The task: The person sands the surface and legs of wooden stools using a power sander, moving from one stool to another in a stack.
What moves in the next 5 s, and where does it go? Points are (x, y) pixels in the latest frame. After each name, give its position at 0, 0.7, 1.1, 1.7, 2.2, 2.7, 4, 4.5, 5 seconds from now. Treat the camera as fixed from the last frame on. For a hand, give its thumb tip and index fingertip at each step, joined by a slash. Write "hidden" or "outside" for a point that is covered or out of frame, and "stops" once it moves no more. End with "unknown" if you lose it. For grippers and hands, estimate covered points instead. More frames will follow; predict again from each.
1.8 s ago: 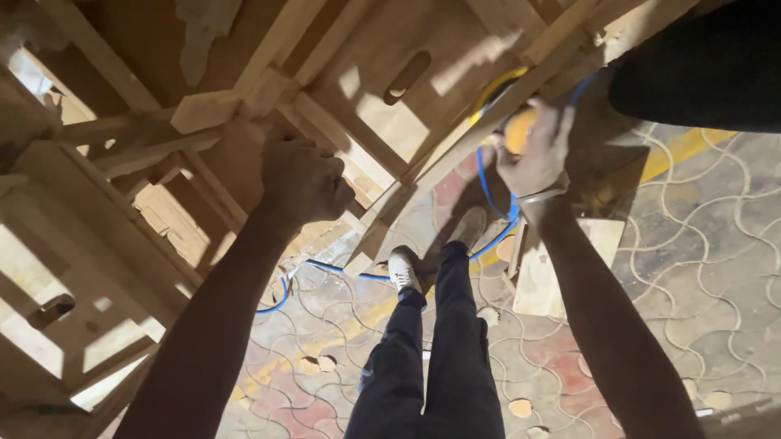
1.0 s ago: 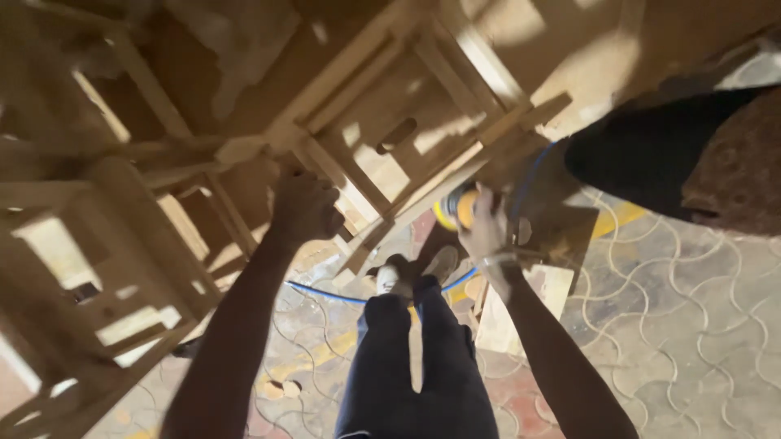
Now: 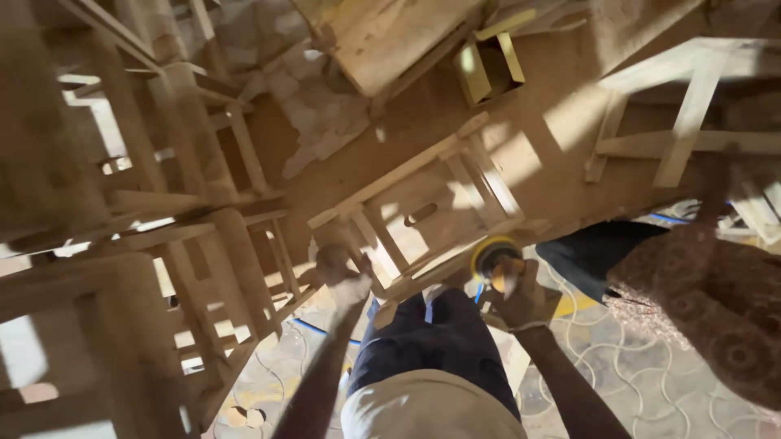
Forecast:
yellow and orange power sander: (498, 263) (603, 326) (584, 295) (390, 304) (378, 269) (382, 297) (408, 233) (533, 173) (565, 233)
small wooden stool: (415, 217) (444, 193) (458, 223) (460, 236) (471, 229) (461, 218) (476, 215) (466, 210) (466, 211)
left hand: (361, 258)/(347, 246) (384, 257)/(379, 249) (399, 280)/(398, 266) (400, 292)/(393, 271) (393, 299)/(394, 274) (390, 305)/(387, 267) (419, 279)/(398, 259) (412, 270)/(400, 258) (416, 271)/(395, 254)
right hand: (488, 290)/(503, 261) (586, 338)/(630, 315) (570, 306)/(608, 283) (407, 324)/(391, 290) (379, 291)/(372, 258) (390, 315)/(386, 288) (412, 243)/(413, 215) (526, 185)/(547, 149) (553, 246)/(585, 211)

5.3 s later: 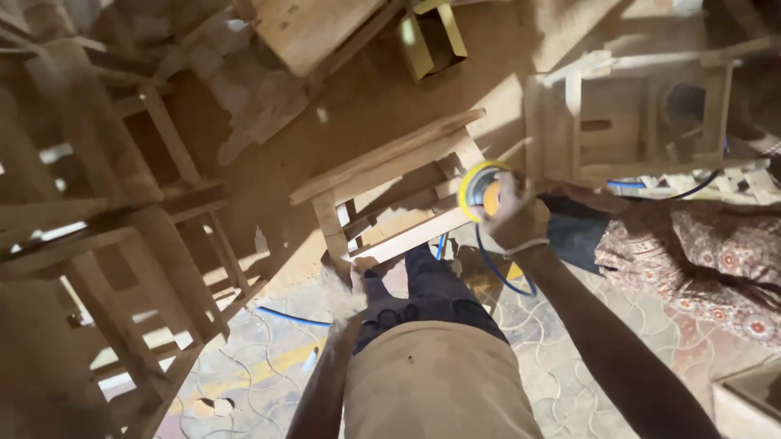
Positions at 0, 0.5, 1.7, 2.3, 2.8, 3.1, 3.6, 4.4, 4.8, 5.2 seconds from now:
yellow and orange power sander: (486, 193) (503, 178) (455, 218) (414, 250) (474, 142) (522, 201) (421, 242) (359, 260) (403, 129) (278, 180)
small wooden stool: (400, 199) (397, 198) (405, 208) (404, 196) (409, 188) (406, 181) (405, 201) (392, 200) (393, 207) (397, 187)
left hand: (356, 264)/(331, 248) (356, 262)/(329, 245) (342, 260)/(336, 241) (346, 243)/(334, 235) (347, 243)/(337, 232) (341, 238)/(334, 235) (337, 254)/(338, 242) (289, 271)/(302, 248) (350, 249)/(343, 236) (347, 240)/(338, 235)
right hand: (482, 207)/(505, 176) (488, 198)/(516, 168) (446, 236)/(458, 198) (415, 260)/(413, 247) (475, 162)/(492, 120) (516, 215)/(532, 178) (418, 256)/(424, 236) (379, 281)/(361, 252) (389, 143)/(405, 107) (290, 210)/(265, 185)

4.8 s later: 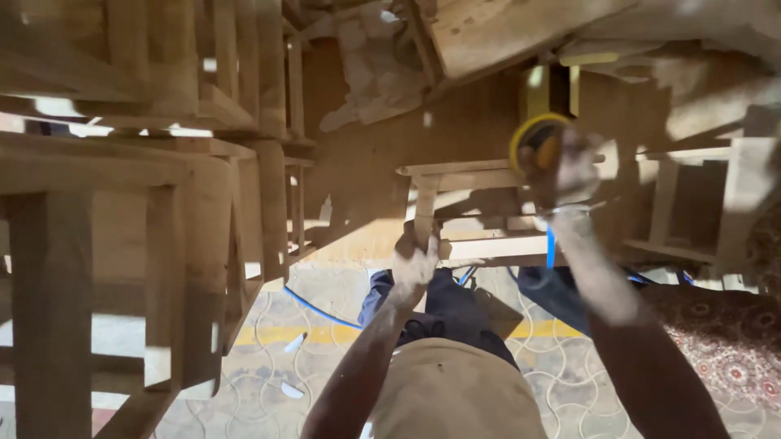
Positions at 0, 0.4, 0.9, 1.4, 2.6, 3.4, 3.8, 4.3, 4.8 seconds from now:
yellow and orange power sander: (542, 148) (412, 150) (571, 141) (516, 147) (579, 163) (634, 184) (610, 187) (521, 275) (507, 259)
small wooden stool: (494, 213) (505, 197) (500, 195) (505, 194) (511, 203) (515, 203) (519, 197) (515, 216) (511, 212)
left hand: (432, 237)/(429, 223) (434, 228)/(424, 221) (434, 221)/(420, 218) (439, 223)/(428, 223) (445, 226)/(433, 221) (438, 225)/(421, 221) (441, 215)/(423, 216) (425, 237)/(421, 215) (414, 216)/(427, 207)
right hand: (522, 155)/(554, 130) (409, 181)/(400, 150) (551, 140)/(571, 108) (512, 158)/(532, 126) (552, 194)/(582, 169) (635, 183)/(631, 171) (592, 201)/(625, 183) (522, 276)/(536, 260) (510, 263)/(528, 240)

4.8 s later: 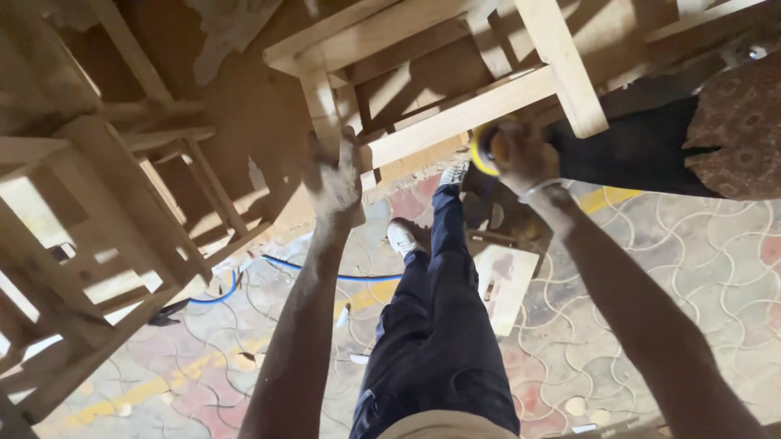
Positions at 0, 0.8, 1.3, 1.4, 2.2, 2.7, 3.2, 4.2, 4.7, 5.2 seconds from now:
yellow and orange power sander: (492, 149) (434, 170) (402, 182) (401, 181) (380, 188) (470, 223) (762, 120) (317, 158) (582, 74) (512, 68)
small wooden stool: (439, 79) (464, 78) (470, 79) (471, 76) (456, 79) (394, 86) (427, 73) (449, 61) stops
left hand: (324, 143)/(336, 124) (359, 147)/(346, 127) (368, 139)/(347, 132) (364, 138)/(345, 132) (350, 155)/(326, 132) (548, 32)/(480, 43) (347, 110)/(353, 113) (389, 137)/(389, 127) (391, 143)/(386, 130) (386, 134)/(380, 119)
right hand: (498, 153)/(510, 112) (397, 144)/(396, 127) (391, 212)/(389, 177) (379, 210)/(377, 175) (380, 210)/(370, 180) (467, 238)/(482, 208) (714, 161)/outside (345, 189)/(332, 131) (564, 120)/(610, 23) (509, 112)/outside

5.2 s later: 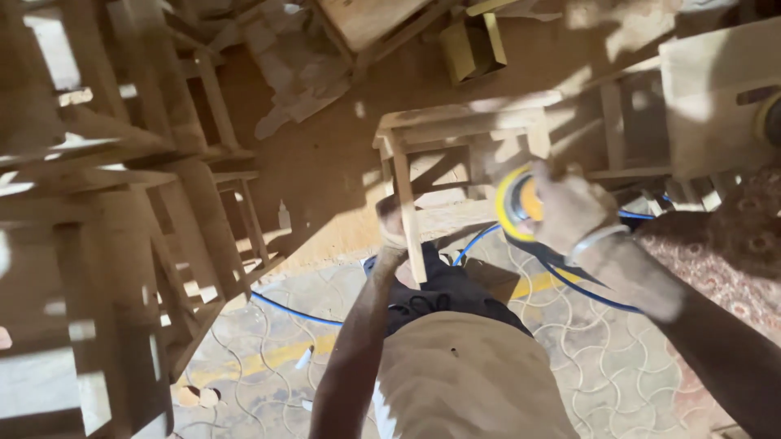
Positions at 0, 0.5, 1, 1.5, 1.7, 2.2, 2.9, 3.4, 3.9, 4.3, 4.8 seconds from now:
yellow and orange power sander: (521, 202) (510, 202) (563, 249) (548, 198) (544, 163) (554, 199) (508, 136) (377, 154) (375, 250) (468, 203) (439, 209)
left hand: (415, 214)/(413, 203) (415, 216)/(414, 205) (413, 213)/(410, 208) (411, 213)/(405, 204) (421, 219)/(409, 200) (411, 208)/(407, 201) (415, 212)/(411, 205) (413, 208)/(406, 192) (412, 210)/(409, 203) (402, 204)/(406, 208) (411, 216)/(405, 202)
right hand: (517, 225)/(532, 165) (514, 225)/(531, 176) (551, 268)/(583, 221) (548, 217)/(568, 163) (542, 192)/(565, 143) (556, 220)/(572, 170) (501, 154)/(523, 105) (382, 176)/(385, 119) (396, 270)/(389, 227) (447, 228)/(482, 190) (445, 233)/(459, 206)

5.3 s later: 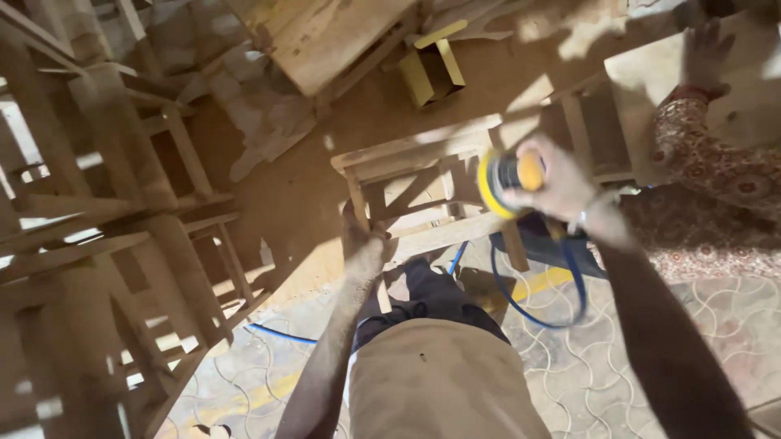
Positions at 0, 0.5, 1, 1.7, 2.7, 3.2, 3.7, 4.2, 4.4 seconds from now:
yellow and orange power sander: (510, 179) (547, 270) (423, 138) (345, 134) (462, 113) (376, 139) (447, 119) (467, 110) (464, 96)
left hand: (381, 219)/(358, 191) (374, 216)/(357, 189) (378, 217)/(353, 184) (368, 213)/(351, 187) (370, 215)/(350, 182) (370, 212)/(347, 179) (381, 218)/(373, 186) (378, 214)/(357, 183) (379, 211)/(357, 184)
right hand: (504, 197)/(520, 156) (545, 290)/(555, 235) (432, 160)/(415, 152) (354, 147)/(318, 105) (457, 141)/(458, 94) (391, 149)/(380, 138) (464, 131)/(449, 114) (458, 118)/(440, 90) (461, 113)/(442, 86)

